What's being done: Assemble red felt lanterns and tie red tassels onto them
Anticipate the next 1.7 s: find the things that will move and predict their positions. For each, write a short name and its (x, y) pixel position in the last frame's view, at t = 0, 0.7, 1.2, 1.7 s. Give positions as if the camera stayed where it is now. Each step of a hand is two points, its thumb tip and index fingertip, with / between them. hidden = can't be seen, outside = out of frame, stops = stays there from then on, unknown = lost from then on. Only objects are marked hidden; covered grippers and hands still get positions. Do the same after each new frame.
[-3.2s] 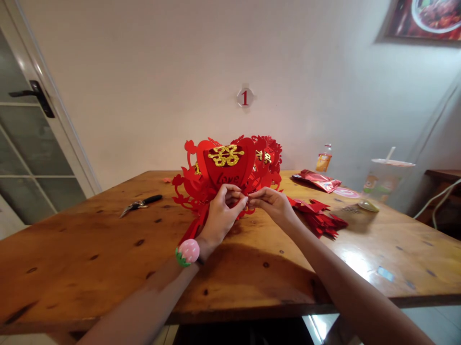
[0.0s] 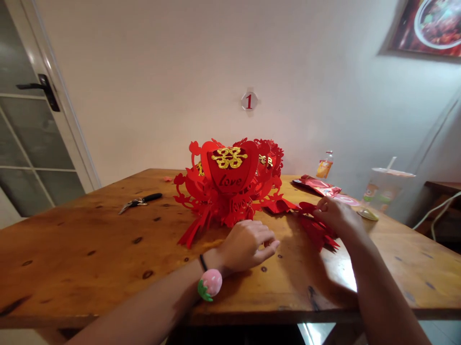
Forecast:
red felt lantern with gold emblem: (228, 182) (224, 181) (221, 177) (216, 174)
red tassel: (308, 209) (309, 199) (309, 201) (305, 211)
red tassel: hidden (316, 213) (292, 234) (292, 234)
left hand: (278, 243)/(270, 248) (248, 205)/(238, 201) (236, 197)/(235, 201) (218, 185)/(218, 191)
right hand: (315, 209)/(319, 209) (315, 194)/(319, 194) (311, 195)/(312, 191) (301, 199)/(298, 195)

